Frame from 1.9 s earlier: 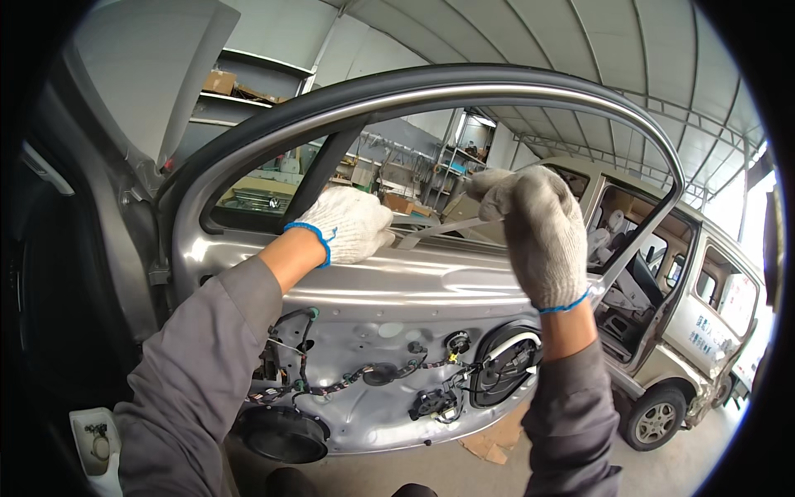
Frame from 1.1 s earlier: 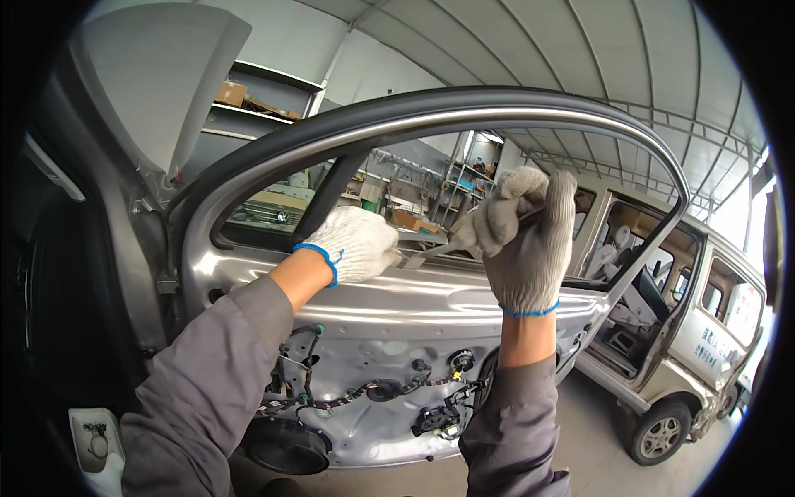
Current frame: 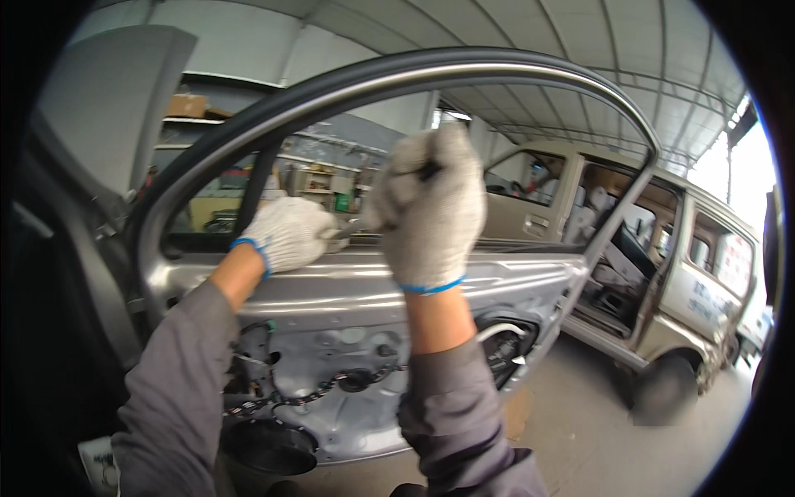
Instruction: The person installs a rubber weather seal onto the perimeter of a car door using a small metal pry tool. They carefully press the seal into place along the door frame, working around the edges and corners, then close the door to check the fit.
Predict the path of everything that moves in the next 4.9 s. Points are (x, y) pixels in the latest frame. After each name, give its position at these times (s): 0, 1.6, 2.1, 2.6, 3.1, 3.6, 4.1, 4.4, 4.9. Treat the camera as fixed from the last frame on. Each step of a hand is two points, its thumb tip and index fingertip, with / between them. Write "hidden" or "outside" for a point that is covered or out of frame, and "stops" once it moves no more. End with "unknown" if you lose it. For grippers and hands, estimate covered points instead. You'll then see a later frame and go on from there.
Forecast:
flat metal pry tool: (358, 226) (316, 185) outside outside outside (640, 435) (645, 300) (604, 290) (592, 272)
small thin screwdriver: (430, 170) (403, 93) hidden hidden hidden (638, 404) (624, 354) (613, 323) (590, 274)
left hand: (331, 235)/(326, 233) (358, 249)/(352, 231) (313, 221)/(311, 202) (268, 198)/(263, 184) (312, 263)/(304, 248) (558, 245)/(549, 244) (646, 317)/(632, 319) (612, 289)/(614, 300) (585, 272)/(583, 278)
right hand: (453, 120)/(407, 165) (431, 60)/(395, 93) (525, 453)/(527, 457) outside (548, 448)/(541, 451) (635, 390)/(618, 406) (635, 268)/(630, 271) (613, 264)/(605, 266) (599, 272)/(598, 277)

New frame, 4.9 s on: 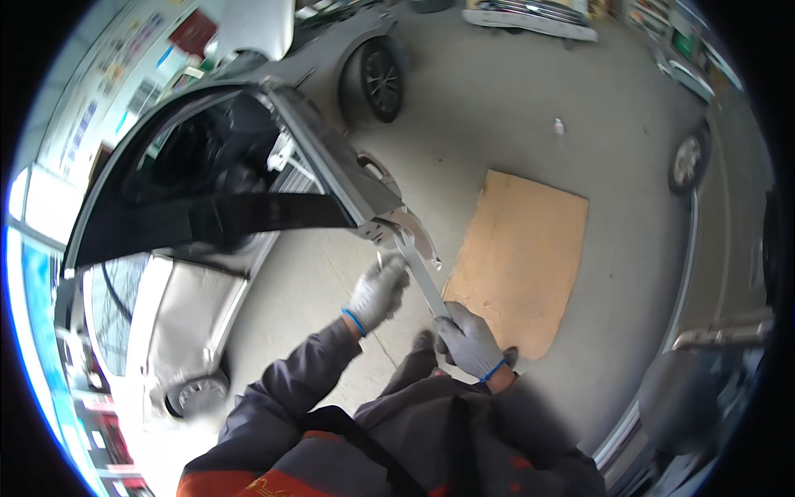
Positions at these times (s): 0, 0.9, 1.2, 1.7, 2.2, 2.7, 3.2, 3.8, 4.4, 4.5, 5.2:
flat metal pry tool: (434, 298) (436, 273) (438, 268) (438, 262) (442, 250) (438, 221) (424, 206) (416, 209) (414, 212) (413, 217) (409, 222)
small thin screwdriver: (380, 263) (361, 242) (361, 247) (361, 254) (360, 261) (356, 260) hidden hidden hidden hidden hidden
left hand: (399, 263)/(407, 267) (391, 242)/(381, 226) (388, 245)/(374, 232) (389, 243)/(373, 231) (378, 244)/(376, 237) (367, 238)/(370, 236) (349, 243)/(355, 248) (347, 239)/(352, 249) (346, 243)/(354, 252) (345, 244)/(353, 253) (352, 244)/(361, 255)
right hand: (438, 322)/(436, 320) (443, 290)/(433, 286) (447, 279)/(443, 285) (451, 274)/(444, 283) (453, 258)/(450, 271) (445, 223)/(453, 234) (431, 204)/(443, 215) (425, 206)/(434, 210) (416, 209)/(432, 211) (417, 212)/(432, 217) (414, 216)/(430, 224)

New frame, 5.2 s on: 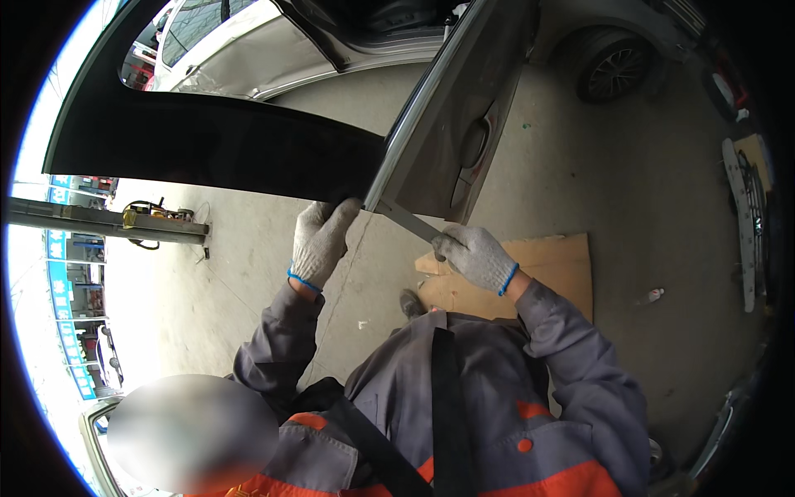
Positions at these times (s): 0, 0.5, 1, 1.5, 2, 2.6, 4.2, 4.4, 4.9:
flat metal pry tool: (430, 234) (414, 222) (412, 223) (415, 220) (409, 220) (401, 219) (406, 210) (405, 213) (438, 223)
small thin screwdriver: hidden (331, 225) (331, 230) (336, 227) (344, 224) (341, 224) (376, 266) (386, 276) (406, 296)
left hand: (354, 202)/(357, 214) (365, 216)/(375, 224) (366, 214)/(380, 228) (371, 207)/(378, 218) (371, 207)/(372, 219) (369, 208)/(366, 222) (385, 251)/(395, 243) (395, 264)/(406, 256) (386, 254)/(425, 262)
right hand: (435, 239)/(442, 255) (411, 223)/(427, 233) (408, 221)/(423, 235) (413, 217)/(431, 228) (406, 222)/(418, 227) (400, 221)/(410, 229) (407, 215)/(431, 227) (406, 212)/(431, 233) (452, 228)/(456, 226)

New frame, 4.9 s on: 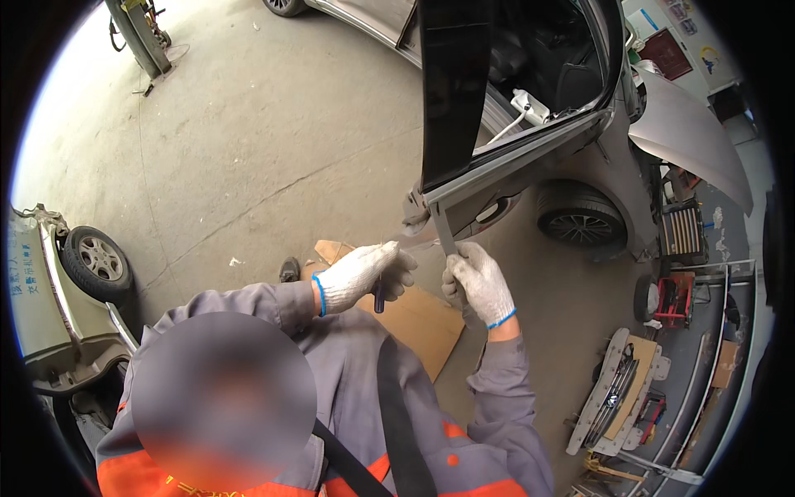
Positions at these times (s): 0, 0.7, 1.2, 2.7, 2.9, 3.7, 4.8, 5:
flat metal pry tool: (448, 246) (447, 263) (442, 267) (435, 266) (439, 270) (438, 271) (433, 276) (432, 277)
small thin screwdriver: (379, 283) (491, 263) (467, 230) (435, 216) (444, 217) (447, 216) (435, 212) (436, 214)
left hand: (394, 239)/(411, 266) (423, 262)/(416, 251) (439, 240)/(448, 252) (426, 205)/(422, 206) (428, 205)/(423, 206) (428, 205)/(424, 209) (421, 213)/(421, 222) (419, 207)/(422, 218)
right hand: (453, 257)/(449, 256) (490, 282)/(486, 265) (468, 241)/(470, 223) (442, 224)/(427, 214) (449, 223)/(442, 206) (456, 222)/(446, 215) (443, 220)/(429, 227) (443, 221)/(428, 227)

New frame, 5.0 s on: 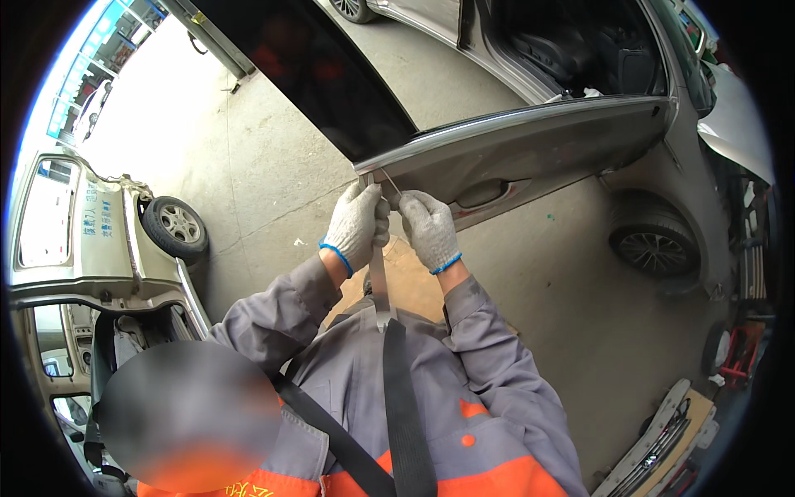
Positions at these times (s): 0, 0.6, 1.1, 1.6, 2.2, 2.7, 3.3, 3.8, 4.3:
left hand: (376, 185)/(380, 196) (373, 176)/(380, 188) (374, 175)/(379, 188) (376, 178)/(377, 192) (372, 181)/(378, 193) (370, 206)/(380, 226) (380, 202)/(384, 222) (377, 207)/(389, 220) (377, 202)/(377, 222)

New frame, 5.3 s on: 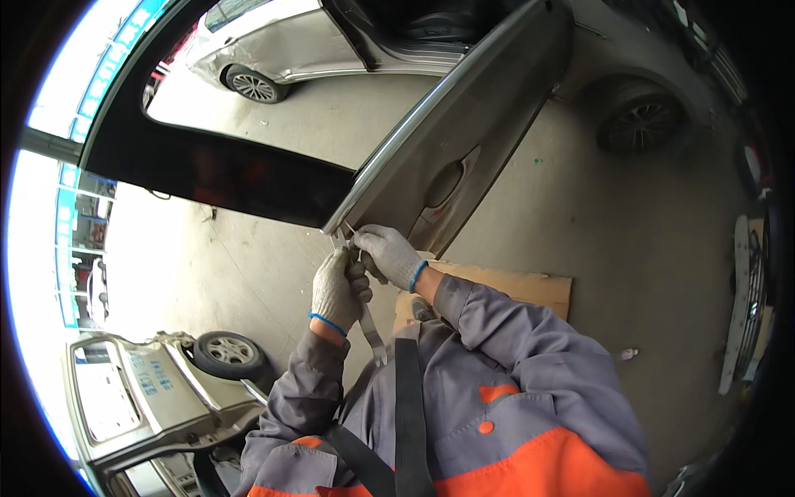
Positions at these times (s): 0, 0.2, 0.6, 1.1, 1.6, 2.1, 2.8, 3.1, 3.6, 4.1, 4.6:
flat metal pry tool: (361, 304) (361, 302) (361, 304) (360, 306) (363, 306) (358, 304) (329, 289) (335, 301) (354, 286) (368, 306) (362, 293)
small thin screwdriver: (353, 231) (352, 227) (349, 224) (350, 225) (350, 225) (351, 226) (354, 221) (358, 224) (381, 216) stops
left hand: (342, 247)/(352, 256) (341, 244)/(350, 256) (340, 244)/(348, 261) (343, 243)/(348, 264) (347, 249)/(355, 261) (347, 250)/(358, 261) (340, 252)/(345, 266) (344, 256)/(350, 269) (356, 268)/(370, 275) (357, 255)/(373, 261) (359, 248)/(370, 257)
right hand: (359, 237)/(353, 249) (355, 233)/(354, 239) (360, 242)/(355, 228) (362, 243)/(355, 230) (356, 244)/(351, 222) (363, 240)/(353, 229) (369, 233)/(358, 225) (369, 235)/(360, 228) (385, 223)/(381, 220) stops

